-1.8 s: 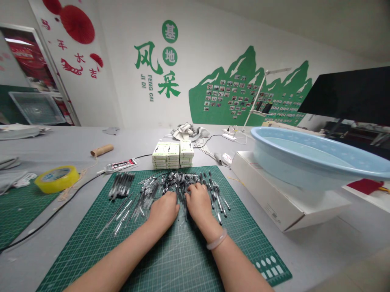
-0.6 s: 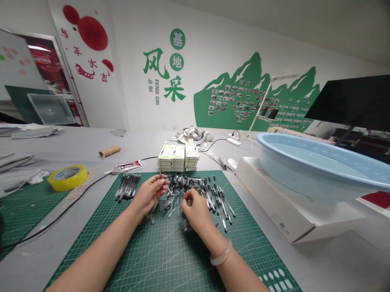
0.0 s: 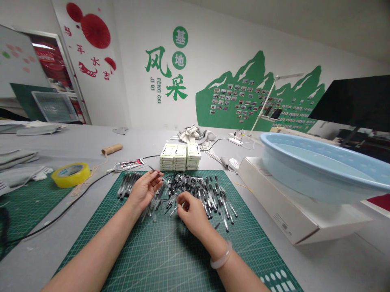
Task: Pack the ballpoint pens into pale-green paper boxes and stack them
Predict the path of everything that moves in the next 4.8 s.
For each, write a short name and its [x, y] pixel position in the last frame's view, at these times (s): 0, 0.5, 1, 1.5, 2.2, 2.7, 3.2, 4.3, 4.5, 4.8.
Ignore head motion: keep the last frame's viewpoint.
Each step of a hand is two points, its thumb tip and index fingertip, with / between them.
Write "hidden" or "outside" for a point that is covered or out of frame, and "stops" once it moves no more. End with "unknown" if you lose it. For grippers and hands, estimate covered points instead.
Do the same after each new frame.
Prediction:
clear ballpoint pen with black grip: [158, 175] [159, 173] [180, 195] [189, 202] [191, 202] [191, 201] [190, 201] [186, 196] stops
left hand: [157, 174]/[158, 172] [161, 174]/[162, 173] [174, 184]/[178, 182] [171, 204]/[172, 205] [166, 192]/[168, 193] [164, 194]/[166, 194] [168, 190]/[169, 191] [170, 185]/[170, 184] [173, 184]/[172, 183] [174, 186]/[173, 184]
right hand: [182, 207]/[177, 204] [181, 209]/[177, 206] [179, 204]/[177, 200] [191, 189]/[188, 193] [191, 190]/[189, 193] [191, 190]/[189, 194] [189, 191]/[188, 194] [185, 196]/[181, 195] stops

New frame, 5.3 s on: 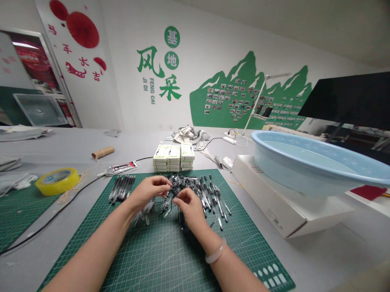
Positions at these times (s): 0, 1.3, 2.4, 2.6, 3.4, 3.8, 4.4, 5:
clear ballpoint pen with black grip: [176, 198] [175, 196] [165, 180] [125, 172] [111, 187] stops
left hand: [171, 188]/[171, 186] [172, 185]/[176, 185] [168, 183]/[172, 178] [133, 175]/[133, 171] [116, 183]/[114, 183] [115, 183]/[113, 183] [156, 184]/[160, 183] [164, 201]/[166, 201]
right hand: [174, 199]/[177, 198] [174, 198]/[175, 200] [174, 196]/[168, 203] [175, 196]/[170, 202] [180, 194]/[179, 196] [194, 189]/[192, 187] [192, 197]/[192, 195] [192, 197]/[191, 194]

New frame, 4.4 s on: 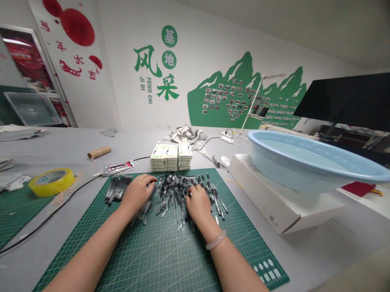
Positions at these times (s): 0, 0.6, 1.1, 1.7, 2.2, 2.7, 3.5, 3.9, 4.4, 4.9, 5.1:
clear ballpoint pen with black grip: hidden hidden hidden hidden hidden [160, 180] [155, 174] [165, 180] [174, 193] [187, 189] [187, 188]
left hand: [153, 183]/[157, 182] [161, 200]/[164, 201] [161, 200]/[161, 201] [179, 205]/[177, 206] [171, 204]/[170, 206] [164, 182]/[162, 184] [157, 172]/[155, 174] [165, 179]/[166, 180] [171, 184]/[175, 180] [165, 202]/[166, 203] [163, 201]/[165, 202]
right hand: [189, 196]/[189, 194] [189, 196]/[189, 194] [188, 197]/[188, 194] [187, 197]/[188, 194] [187, 197]/[188, 195] [182, 197]/[181, 199] [177, 202]/[175, 202] [173, 202]/[173, 203] [175, 194]/[174, 192] [187, 185]/[186, 186] [187, 186]/[185, 187]

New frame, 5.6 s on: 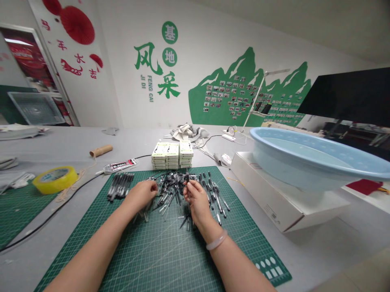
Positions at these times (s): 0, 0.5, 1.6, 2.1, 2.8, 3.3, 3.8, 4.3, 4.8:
clear ballpoint pen with black grip: [188, 186] [186, 185] [181, 192] [178, 190] [177, 193] [175, 191] [174, 191] [173, 190] [167, 180]
left hand: [155, 192]/[156, 193] [161, 193]/[164, 193] [167, 177]/[167, 174] [171, 176]/[171, 174] [172, 180]/[173, 178] [172, 180]/[172, 180] [170, 180]/[174, 181] [169, 180]/[173, 179] [169, 180]/[171, 177]
right hand: [188, 183]/[186, 184] [188, 184]/[186, 185] [181, 188]/[180, 188] [177, 190]/[176, 191] [177, 189]/[174, 194] [175, 192]/[174, 197] stops

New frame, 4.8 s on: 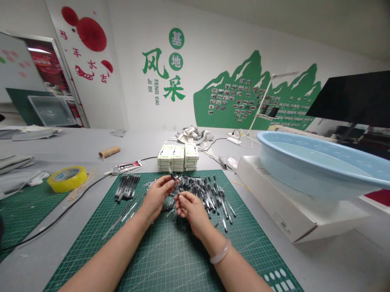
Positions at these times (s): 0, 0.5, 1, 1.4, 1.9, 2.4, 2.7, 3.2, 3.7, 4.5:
clear ballpoint pen with black grip: [174, 183] [135, 171] [119, 186] stops
left hand: [176, 183]/[177, 180] [141, 174]/[139, 172] [127, 183]/[125, 183] [128, 180]/[122, 179] [132, 180]/[125, 178] [159, 182]/[160, 180] [169, 191]/[172, 190] [179, 199]/[179, 200] [179, 205]/[177, 205] [177, 185]/[175, 189]
right hand: [181, 195]/[177, 198] [181, 195]/[180, 196] [184, 196]/[182, 196] [186, 194]/[184, 194] [197, 189]/[195, 187] [192, 195]/[187, 193] [200, 190]/[196, 188] [196, 199]/[198, 195] [197, 200]/[196, 197] [202, 189]/[202, 192]

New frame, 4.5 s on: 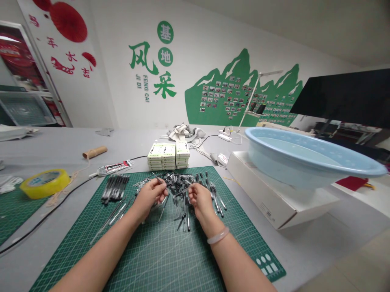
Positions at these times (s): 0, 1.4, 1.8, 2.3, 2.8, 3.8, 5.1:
clear ballpoint pen with black grip: [159, 182] [160, 181] [155, 177] [167, 186] [182, 185] [181, 189] [180, 190]
left hand: [167, 184]/[166, 187] [162, 179]/[161, 179] [157, 177]/[156, 176] [160, 179]/[164, 178] [162, 183]/[165, 183] [159, 194]/[159, 195] [149, 193]/[150, 195]
right hand: [192, 185]/[193, 189] [193, 186]/[195, 188] [192, 185]/[193, 187] [176, 195]/[175, 193] [183, 184]/[177, 182] [184, 185]/[178, 188] [182, 186]/[176, 189]

